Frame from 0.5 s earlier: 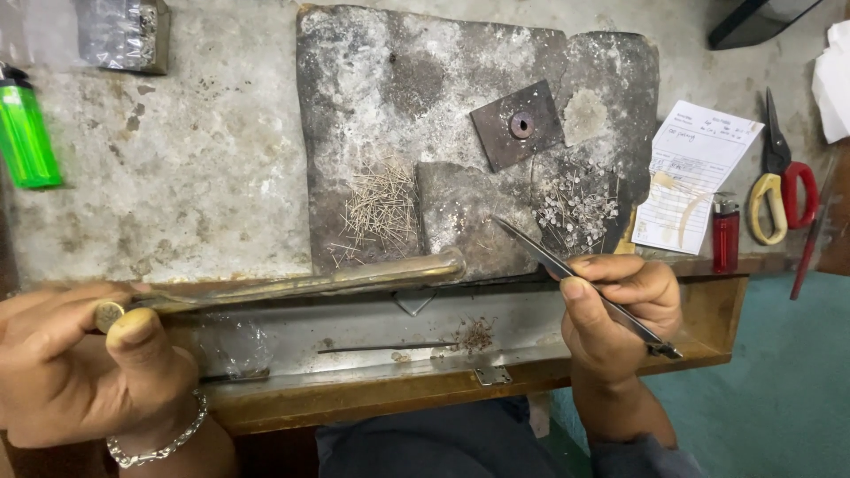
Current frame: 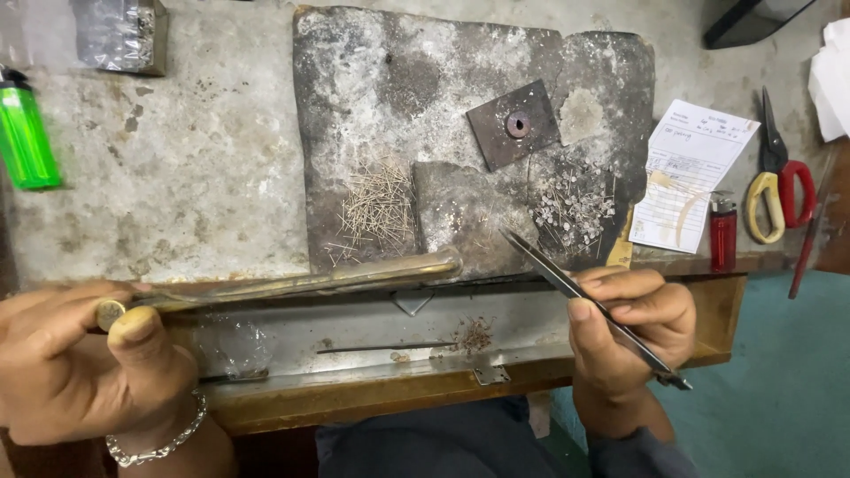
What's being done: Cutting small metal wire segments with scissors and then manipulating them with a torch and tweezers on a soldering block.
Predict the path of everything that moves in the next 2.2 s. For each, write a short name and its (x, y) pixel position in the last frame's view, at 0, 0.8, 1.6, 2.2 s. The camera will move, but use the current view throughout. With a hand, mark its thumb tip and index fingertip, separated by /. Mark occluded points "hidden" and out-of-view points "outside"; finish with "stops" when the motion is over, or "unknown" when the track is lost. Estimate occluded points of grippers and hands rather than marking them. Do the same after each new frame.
metal tweezers: (595, 308) (572, 325) (549, 329) (550, 304)
right hand: (578, 303)/(621, 315) (549, 321)/(584, 338) (533, 336)/(574, 346) (531, 303)/(568, 311)

